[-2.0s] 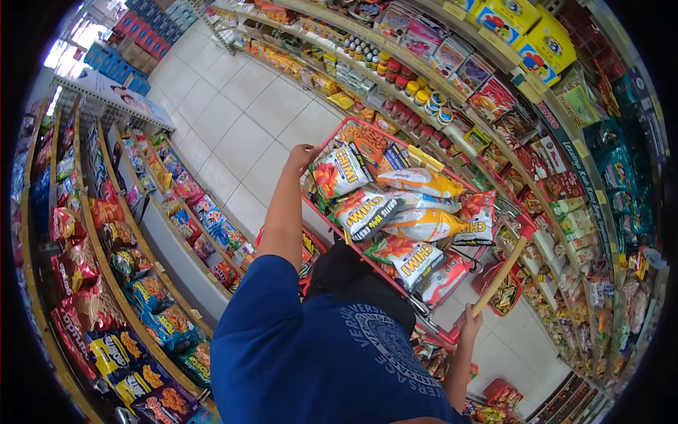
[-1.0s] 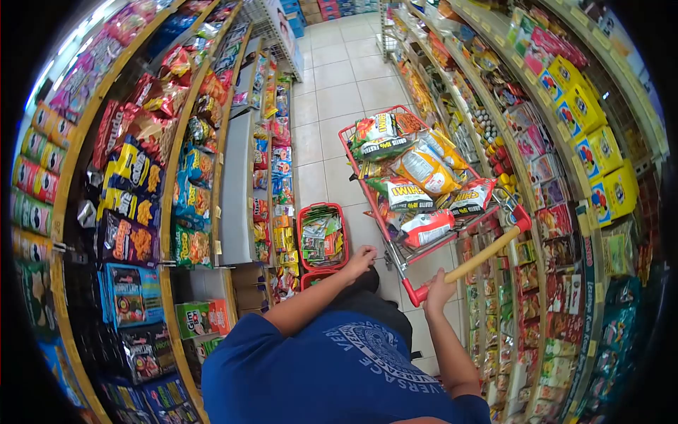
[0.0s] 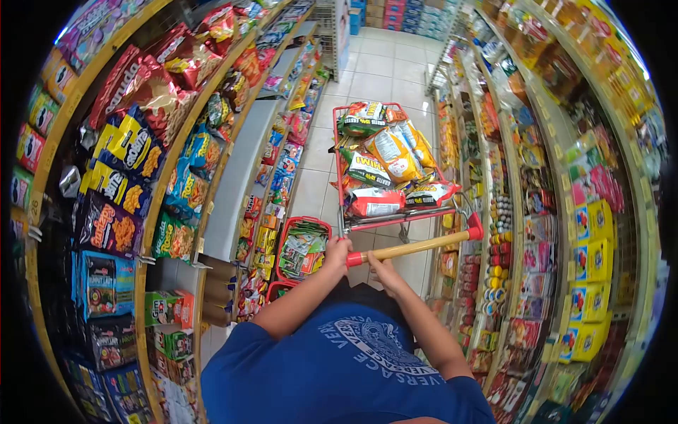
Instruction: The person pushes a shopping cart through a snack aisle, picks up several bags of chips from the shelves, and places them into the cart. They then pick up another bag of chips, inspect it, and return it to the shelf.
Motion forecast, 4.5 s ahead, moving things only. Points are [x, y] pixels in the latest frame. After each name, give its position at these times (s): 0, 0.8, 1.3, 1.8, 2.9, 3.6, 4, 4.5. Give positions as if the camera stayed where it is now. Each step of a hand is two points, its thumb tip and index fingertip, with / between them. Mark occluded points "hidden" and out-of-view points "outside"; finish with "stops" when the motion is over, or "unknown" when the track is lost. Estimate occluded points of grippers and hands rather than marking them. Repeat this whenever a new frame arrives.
red shopping cart: [392, 175] [345, 141] [334, 140] [334, 150] [323, 155] [319, 149] stops
green and white Chimi chip bag: [366, 110] [366, 110] [366, 110] [366, 110] [366, 110] [366, 110] [366, 110] [344, 51]
left hand: [351, 245]/[347, 238] [279, 166]/[280, 165] [283, 159]/[262, 164] [298, 158]/[299, 165] [300, 156]/[301, 162] [307, 161]/[296, 173] [329, 162]/[316, 175] [342, 156]/[326, 165]
right hand: [370, 255]/[374, 258] [363, 184]/[374, 181] [337, 184]/[340, 176] [359, 136]/[353, 135] [369, 86]/[368, 89] [374, 88]/[376, 90] [354, 69]/[352, 67] [337, 69]/[332, 57]

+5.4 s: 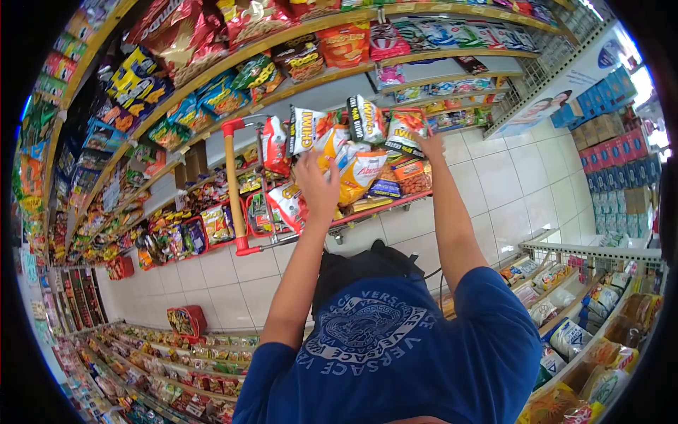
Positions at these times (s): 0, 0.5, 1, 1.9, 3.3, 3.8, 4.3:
green and white Chimi chip bag: [406, 132] [421, 127] [445, 109] [184, 267] [144, 245] [144, 209] [148, 184]
green and white Chimi chip bag: [364, 119] [378, 118] [377, 87] [188, 311] [159, 321] [180, 313] [192, 297]
left hand: [334, 163]/[321, 152] [375, 128]/[355, 115] [370, 102]/[353, 80] [167, 312]/[170, 298] [157, 326]/[158, 320] [177, 317]/[182, 312] [190, 302]/[196, 299]
right hand: [414, 127]/[429, 121] [421, 133]/[439, 131] [446, 123]/[456, 122] [200, 284]/[189, 223] [145, 247]/[140, 231] [146, 209]/[144, 201] [145, 180]/[141, 173]

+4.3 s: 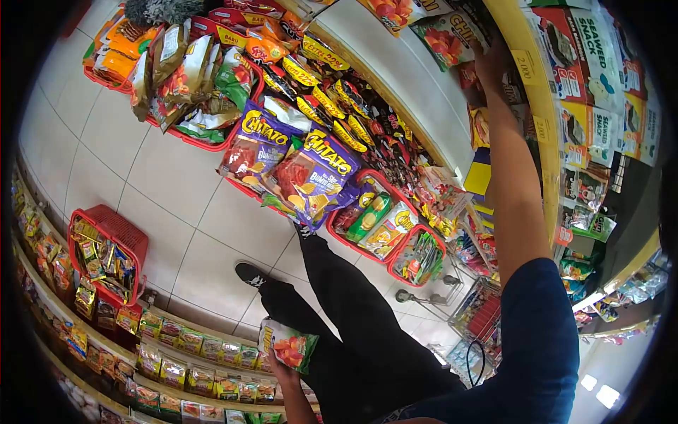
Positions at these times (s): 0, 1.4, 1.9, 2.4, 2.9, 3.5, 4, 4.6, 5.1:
green and white Chimi chip bag: [288, 346] [445, 50] [439, 47] stops
red and white Chimi chip bag: [529, 324] [529, 324] [529, 324] [529, 324] [529, 324] [529, 324] [529, 324] [538, 323] [542, 356]
left hand: [268, 350]/[277, 339] [263, 337]/[253, 329] [281, 323]/[277, 316] [243, 382]/[238, 374] [271, 373]/[264, 368] [431, 368]/[426, 361] [540, 350]/[543, 344] [538, 329]/[546, 320] [541, 368]/[547, 360]
right hand: [469, 40]/[490, 31] [437, 57]/[455, 55] [428, 75]/[464, 81] [395, 369]/[394, 360] [359, 407]/[356, 403] [438, 401]/[439, 397] [388, 393]/[386, 390] [453, 371]/[452, 368] [529, 364]/[531, 360]

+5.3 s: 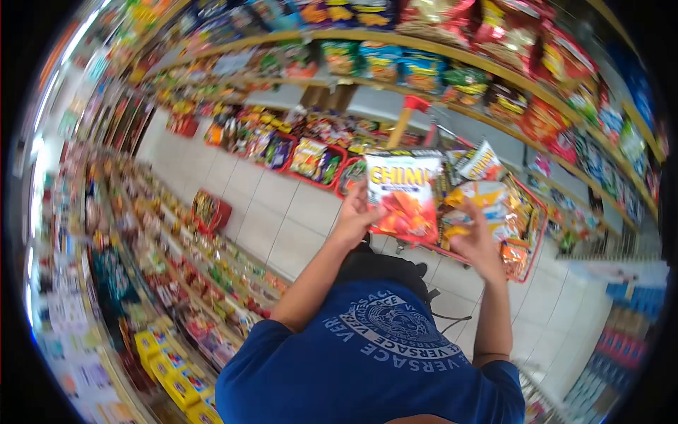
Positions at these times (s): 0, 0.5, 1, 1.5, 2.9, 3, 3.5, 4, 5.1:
red and white Chimi chip bag: [404, 196] [275, 212] [222, 193] [247, 139] [281, 82] stops
left hand: [383, 208]/[371, 175] [258, 194]/[269, 190] [213, 190]/[217, 187] [226, 188]/[228, 188] [250, 229]/[253, 231] [250, 228]/[253, 230] stops
right hand: [455, 238]/[468, 203] [276, 230]/[288, 207] [223, 199]/[234, 187] [245, 139]/[254, 132] [281, 81]/[287, 79] [283, 83]/[288, 79] [302, 84]/[297, 75] [298, 81]/[304, 71] [293, 82]/[296, 76]

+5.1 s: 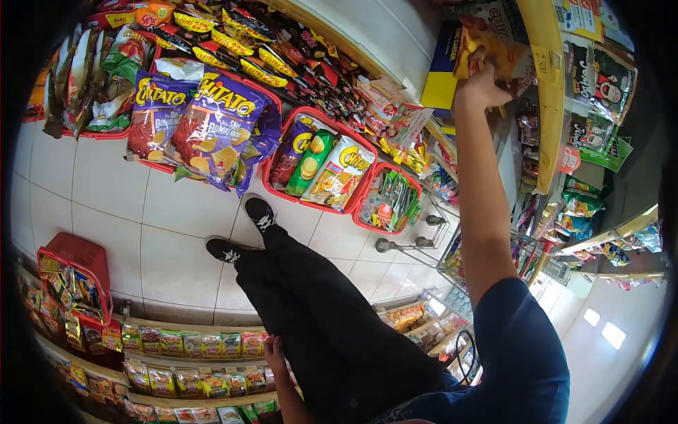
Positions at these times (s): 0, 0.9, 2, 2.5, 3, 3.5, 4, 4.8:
green and white Chimi chip bag: hidden hidden hidden hidden [532, 269] [532, 269] [542, 269] [499, 369]
yellow-orange snack bag: [490, 53] [446, 17] [431, 25] stops
left hand: [277, 340]/[274, 336] [278, 339]/[276, 336] [271, 356]/[269, 352] [235, 375]/[230, 366] [367, 338]/[361, 326] [450, 302]/[447, 296] [417, 307]/[412, 301] [496, 362]/[491, 353]
right hand: [487, 59]/[512, 72] [446, 18]/[464, 25] [415, 137]/[423, 124] [391, 368]/[390, 360] [410, 357]/[411, 351] [524, 307]/[525, 305] [537, 269]/[542, 272] [512, 362]/[518, 369]

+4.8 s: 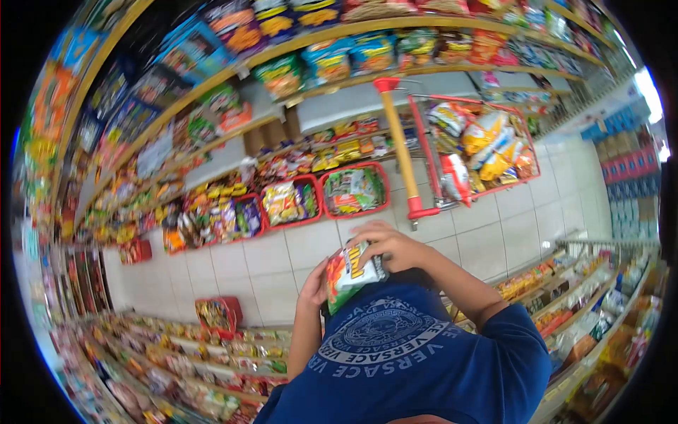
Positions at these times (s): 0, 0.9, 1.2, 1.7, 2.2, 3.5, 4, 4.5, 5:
green and white Chimi chip bag: [353, 273] [193, 271] [176, 241] [191, 174] [192, 167] hidden hidden hidden hidden
left hand: [326, 258]/[341, 252] [194, 286]/[194, 284] [178, 257]/[175, 256] [234, 314]/[234, 318] [256, 324]/[258, 324] [239, 322]/[242, 322] [250, 303]/[252, 302] [333, 257]/[333, 251] [322, 290]/[321, 287]
right hand: [385, 258]/[362, 264] [188, 277]/[201, 258] [170, 253]/[189, 226] [189, 181]/[199, 166] [193, 172]/[198, 163] [287, 285]/[300, 287] [340, 293]/[333, 292] [475, 239]/[479, 238] [455, 186]/[471, 168]

